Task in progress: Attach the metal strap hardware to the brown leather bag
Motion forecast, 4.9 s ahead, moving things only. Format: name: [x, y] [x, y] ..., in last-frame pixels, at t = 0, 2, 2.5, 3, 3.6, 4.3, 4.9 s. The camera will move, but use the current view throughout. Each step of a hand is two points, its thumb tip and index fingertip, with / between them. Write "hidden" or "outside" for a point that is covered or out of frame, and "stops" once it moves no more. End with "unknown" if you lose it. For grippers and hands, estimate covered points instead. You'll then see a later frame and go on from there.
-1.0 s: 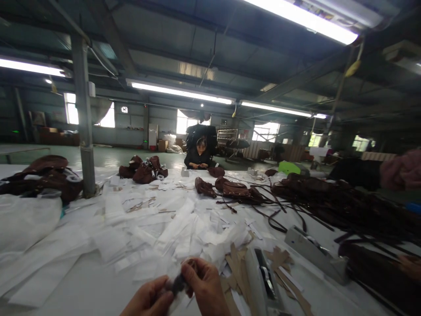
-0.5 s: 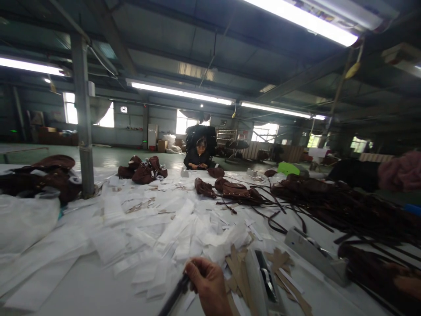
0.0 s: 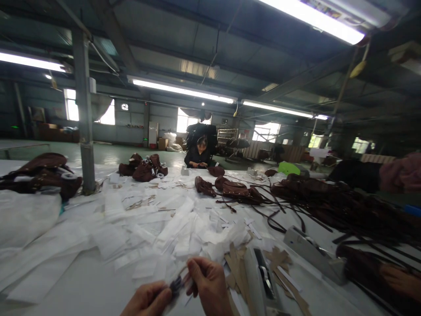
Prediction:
strap end with white-wrapped metal hardware: [176, 285] hidden hidden [158, 298] [154, 296] [159, 305] outside

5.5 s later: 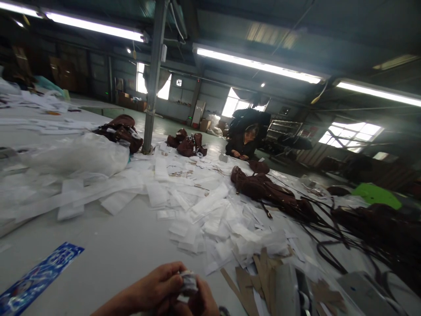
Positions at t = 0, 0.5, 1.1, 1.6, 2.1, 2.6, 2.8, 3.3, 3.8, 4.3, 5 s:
strap end with white-wrapped metal hardware: [188, 284] [187, 300] [185, 298] [186, 295] [183, 303] [185, 296] [183, 294] [175, 272] [177, 273] stops
tan paper strip: [231, 284] [231, 284] [231, 284] [231, 284] [231, 284] [231, 284] [231, 284] [230, 282] [176, 288] hidden hidden
left hand: [186, 276]/[187, 286] [186, 296]/[181, 305] [185, 289]/[180, 300] [184, 286]/[186, 305] [184, 300]/outside [183, 290]/[190, 295] [183, 283]/[183, 293] [174, 258]/[176, 271] [176, 260]/[178, 272] [179, 264]/[176, 277] [180, 268]/[176, 279]
right hand: [178, 299]/[189, 270] [183, 315]/[184, 288] [184, 298]/[182, 286] [182, 298]/[180, 286] [182, 303]/[180, 292] [185, 298]/[181, 287] [201, 287]/[198, 277] [234, 289]/[234, 289] [179, 294]/[174, 275] [172, 304]/[176, 271] [178, 277]/[175, 301]

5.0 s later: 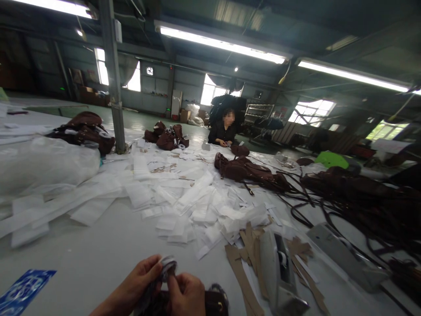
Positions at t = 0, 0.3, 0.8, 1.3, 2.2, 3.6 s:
strap end with white-wrapped metal hardware: [168, 267] [170, 269] [173, 276] [175, 277] [179, 285] [177, 288]
tan paper strip: hidden hidden hidden hidden [179, 281] [174, 300]
left hand: [167, 261]/[166, 273] [169, 268]/[169, 277] [173, 274]/[170, 289] [172, 278]/[172, 291] [177, 288]/[173, 302] [176, 288]/[177, 284]
right hand: [168, 270]/[168, 293] [170, 274]/[164, 287] [176, 278]/[173, 297] [177, 285]/[172, 285] [178, 278]/[172, 279] [186, 291]/[186, 267]

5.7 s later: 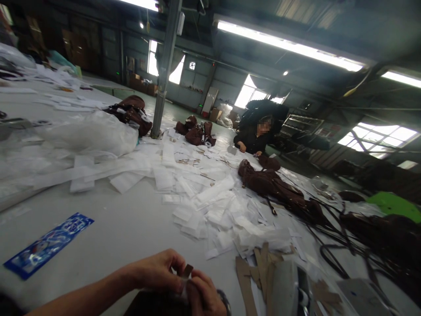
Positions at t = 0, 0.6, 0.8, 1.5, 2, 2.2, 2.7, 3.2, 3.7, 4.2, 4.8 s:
strap end with white-wrapped metal hardware: [185, 284] [187, 278] [178, 283] [181, 290] [180, 285] [184, 284] [177, 292] [178, 286] [177, 286] [176, 280] [174, 278]
tan paper strip: [187, 273] [189, 263] [188, 261] [187, 268] [187, 264] [185, 267] hidden hidden hidden hidden hidden
left hand: [180, 288]/[183, 284] [187, 283]/[188, 284] [187, 268]/[182, 276] [187, 268]/[179, 280] [183, 283]/[183, 283] [180, 292]/[184, 290] [177, 286]/[179, 285] [178, 278]/[182, 277] [177, 278]/[178, 278] [179, 271]/[180, 270] [175, 268]/[179, 267]
right hand: [193, 281]/[187, 278] [190, 290]/[188, 273] [189, 290]/[187, 269] [186, 296]/[180, 286] [184, 286]/[178, 265] [183, 283]/[191, 257] [185, 272]/[180, 284] [187, 281]/[177, 284] [186, 270]/[181, 264] [186, 278]/[175, 272] [187, 282]/[174, 266]

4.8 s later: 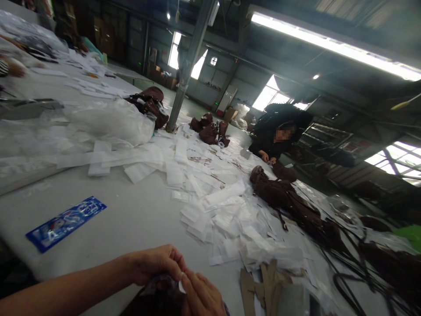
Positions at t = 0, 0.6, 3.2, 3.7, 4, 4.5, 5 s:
strap end with white-wrapped metal hardware: [180, 284] [184, 269] hidden hidden [185, 274] [183, 277] [186, 274]
piece of clear tape: hidden hidden outside outside outside [182, 279] hidden
left hand: [182, 274]/[186, 274] [182, 264]/[184, 259] unknown
right hand: [192, 291]/[181, 273] [184, 274]/[183, 260] outside outside unknown

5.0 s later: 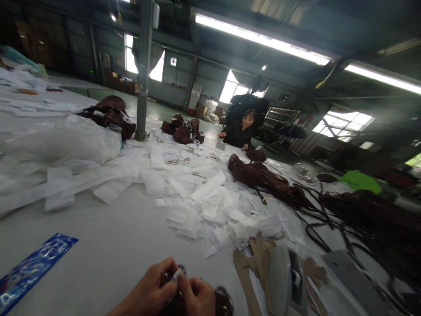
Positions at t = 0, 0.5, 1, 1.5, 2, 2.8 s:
strap end with white-wrapped metal hardware: [178, 274] [176, 270] [173, 266] [165, 267] [163, 265] [162, 241]
brown leather bag: [184, 306] [184, 306] [184, 306] [184, 306] [184, 306] outside
left hand: [180, 276]/[176, 282] [179, 257]/[173, 269] [175, 256]/[172, 263] [172, 256]/[168, 263] [175, 249]/[174, 252] [169, 264]/[166, 258]
right hand: [178, 273]/[179, 294] [181, 272]/[183, 268] [176, 267]/[179, 264] [174, 267]/[172, 266] [171, 257]/[163, 249] [186, 303]/[185, 284]

